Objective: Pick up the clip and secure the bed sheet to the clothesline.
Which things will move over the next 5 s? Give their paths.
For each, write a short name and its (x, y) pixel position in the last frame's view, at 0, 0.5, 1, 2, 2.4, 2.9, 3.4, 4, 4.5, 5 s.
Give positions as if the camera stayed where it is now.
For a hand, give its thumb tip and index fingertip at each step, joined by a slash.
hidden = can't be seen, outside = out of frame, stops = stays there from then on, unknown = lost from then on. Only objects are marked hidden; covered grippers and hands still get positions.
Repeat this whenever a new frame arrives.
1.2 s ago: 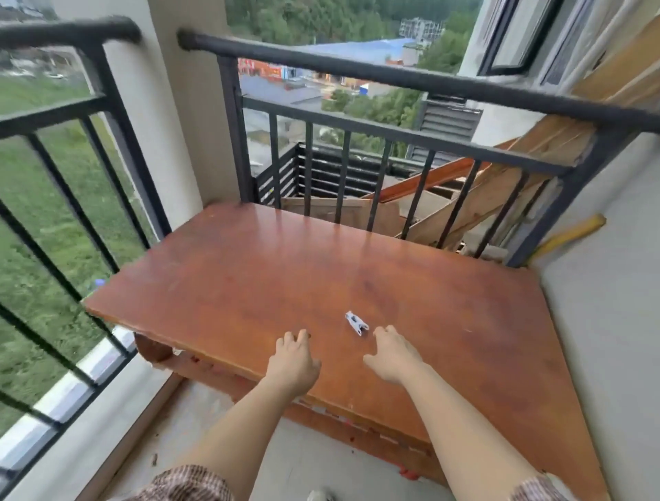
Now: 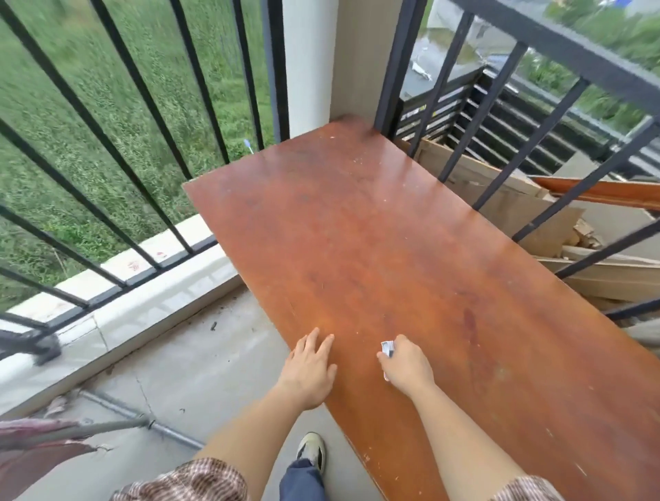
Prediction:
light grey clothes clip: (388, 351) (121, 448) outside hidden hidden hidden hidden hidden hidden hidden
left hand: (333, 359)/(328, 330) (46, 478)/(44, 442) outside unknown
right hand: (382, 350)/(392, 352) (117, 444)/(114, 464) outside unknown

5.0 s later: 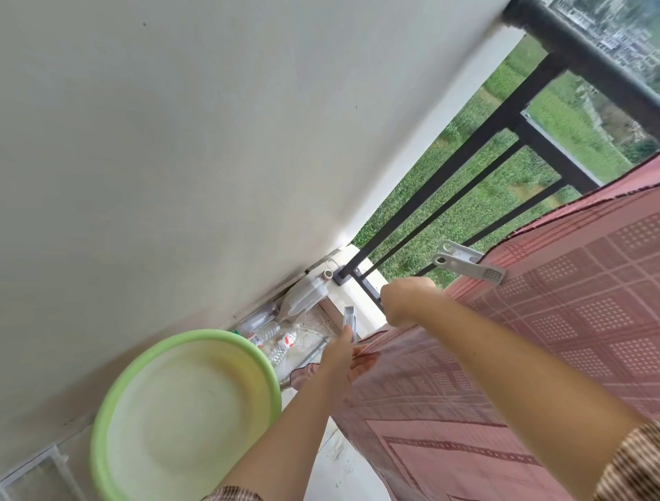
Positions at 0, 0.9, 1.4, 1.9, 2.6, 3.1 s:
light grey clothes clip: (351, 322) (343, 312) (331, 331) (347, 336) (350, 347) (341, 343)
left hand: (351, 325)/(360, 337) (345, 316)/(359, 328) (330, 343)/(326, 344) (339, 348)/(340, 333) (340, 347)/(331, 356) (332, 346)/(329, 343)
right hand: (398, 305)/(402, 312) (387, 330)/(378, 326) (379, 323)/(380, 324) (382, 323)/(379, 326) (373, 326)/(375, 328) (373, 320)/(375, 323)

